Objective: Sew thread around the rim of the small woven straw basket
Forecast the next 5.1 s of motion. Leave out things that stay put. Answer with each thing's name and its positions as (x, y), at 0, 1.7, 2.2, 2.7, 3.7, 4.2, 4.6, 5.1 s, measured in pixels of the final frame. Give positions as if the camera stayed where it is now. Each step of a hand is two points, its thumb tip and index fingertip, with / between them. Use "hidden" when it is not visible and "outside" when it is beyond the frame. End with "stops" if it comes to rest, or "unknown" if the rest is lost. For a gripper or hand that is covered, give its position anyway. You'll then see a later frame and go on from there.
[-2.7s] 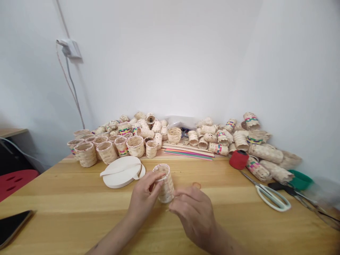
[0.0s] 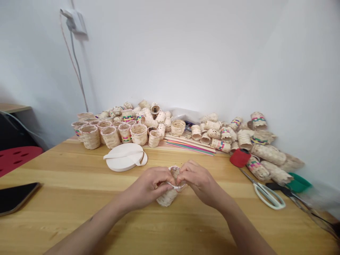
small woven straw basket: (169, 188) (154, 158) (143, 147) (151, 152) (151, 154) (152, 154) stops
needle with orange-red thread: (182, 183) hidden hidden hidden (166, 167) (158, 169) (168, 178) (170, 176)
left hand: (175, 186)/(177, 192) (152, 156)/(156, 157) (141, 148)/(144, 145) (149, 154)/(153, 153) (150, 155)/(155, 151) (150, 155)/(156, 151) (150, 154)/(155, 150) (151, 154)/(152, 151)

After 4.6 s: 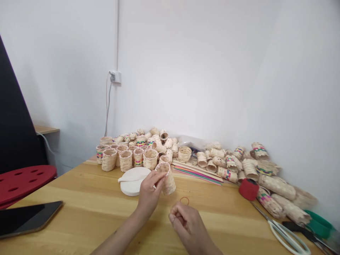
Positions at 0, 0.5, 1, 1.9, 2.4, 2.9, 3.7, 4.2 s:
small woven straw basket: (166, 178) (167, 179) (167, 180) (179, 208) (181, 209) (183, 204) (182, 202) (183, 205)
needle with orange-red thread: (181, 203) (181, 202) (181, 202) (197, 193) (215, 199) (195, 195) (194, 200) (194, 202)
left hand: (164, 178)/(169, 174) (165, 178)/(165, 175) (165, 178)/(167, 179) (180, 198)/(184, 190) (182, 198)/(187, 200) (181, 199)/(185, 199) (183, 204)/(185, 209) (183, 206)/(185, 210)
right hand: (173, 216)/(175, 223) (171, 217)/(174, 223) (172, 221)/(175, 228) (194, 193)/(189, 190) (188, 199)/(186, 206) (199, 191)/(193, 184) (197, 196)/(189, 199) (197, 197)/(189, 202)

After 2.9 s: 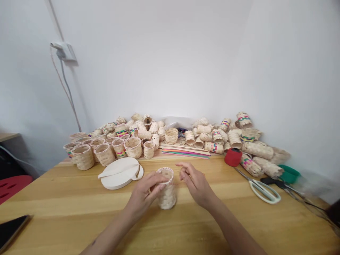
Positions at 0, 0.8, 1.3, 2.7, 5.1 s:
small woven straw basket: (166, 188) (165, 187) (166, 190) (163, 195) (151, 170)
needle with orange-red thread: (178, 177) (176, 183) (177, 185) (174, 186) hidden
left hand: (163, 184)/(169, 183) (165, 189)/(169, 193) (165, 192)/(168, 194) (166, 191)/(167, 197) (151, 176)/(156, 173)
right hand: (182, 172)/(176, 167) (180, 178)/(171, 183) (179, 180)/(172, 186) (175, 182)/(172, 184) unknown

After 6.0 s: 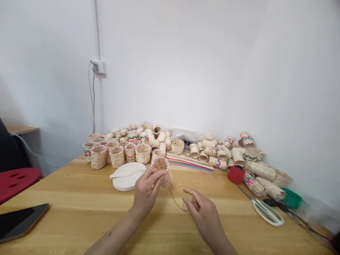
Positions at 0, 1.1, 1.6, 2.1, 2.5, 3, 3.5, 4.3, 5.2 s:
small woven straw basket: (161, 172) (156, 169) (155, 169) (172, 186) (172, 196) (171, 197) (173, 198) (173, 199) (172, 201)
needle with orange-red thread: (176, 203) hidden hidden (239, 187) (187, 181) (186, 190) (183, 195) (180, 197) (185, 186)
left hand: (162, 176)/(167, 171) (156, 170)/(160, 165) (155, 169)/(158, 166) (167, 180)/(169, 174) (173, 187)/(174, 189) (172, 188)/(173, 194) (172, 189)/(178, 190) (173, 187)/(179, 191) (166, 196)/(166, 201)

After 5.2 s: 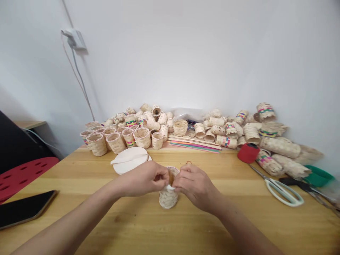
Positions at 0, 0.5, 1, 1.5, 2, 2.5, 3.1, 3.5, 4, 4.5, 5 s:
small woven straw basket: (169, 189) (168, 191) (168, 189) (168, 189) (169, 190) (170, 188) (169, 185) (168, 184) (171, 182) (169, 191) (169, 193)
needle with orange-red thread: (184, 172) (188, 165) (187, 165) (188, 164) (189, 164) (188, 164) (182, 184) (178, 182) (184, 181) (183, 180) (178, 185)
left hand: (162, 184)/(161, 190) (160, 185)/(161, 193) (167, 186)/(165, 192) (161, 183)/(164, 190) (162, 190)/(169, 198) (170, 183)/(173, 188) (168, 175)/(167, 183) (170, 178)/(172, 183) (169, 183)/(171, 185) (169, 182)/(168, 187) (171, 186)/(173, 194)
right hand: (174, 188)/(176, 191) (171, 195)/(172, 192) (172, 191)/(173, 191) (172, 189)/(175, 193) (173, 190)/(176, 194) (174, 186)/(176, 190) (182, 178)/(177, 177) (176, 179)/(175, 180) (186, 169)/(181, 164) (187, 173)/(177, 173) (184, 175)/(178, 181)

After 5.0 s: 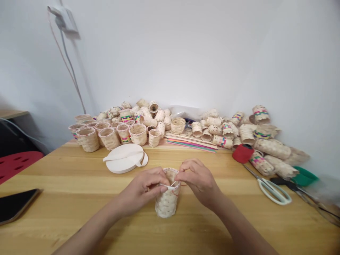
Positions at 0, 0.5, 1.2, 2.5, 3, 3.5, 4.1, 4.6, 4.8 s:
small woven straw basket: (167, 193) (167, 194) (168, 196) (160, 173) (135, 153) (149, 160) (154, 162) (159, 171) (162, 173)
needle with orange-red thread: (176, 185) (176, 187) (178, 190) (175, 169) hidden hidden (195, 170) (197, 171) (193, 168)
left hand: (169, 187)/(171, 195) (168, 187)/(171, 195) (172, 190)/(176, 198) (158, 169)/(161, 175) (136, 154)/(142, 152) (149, 167)/(155, 163) (156, 170)/(162, 167) (156, 168)/(161, 164) (157, 168)/(163, 158)
right hand: (184, 175)/(176, 180) (183, 175)/(177, 182) (182, 178)/(178, 190) (142, 239)/(137, 235) unknown

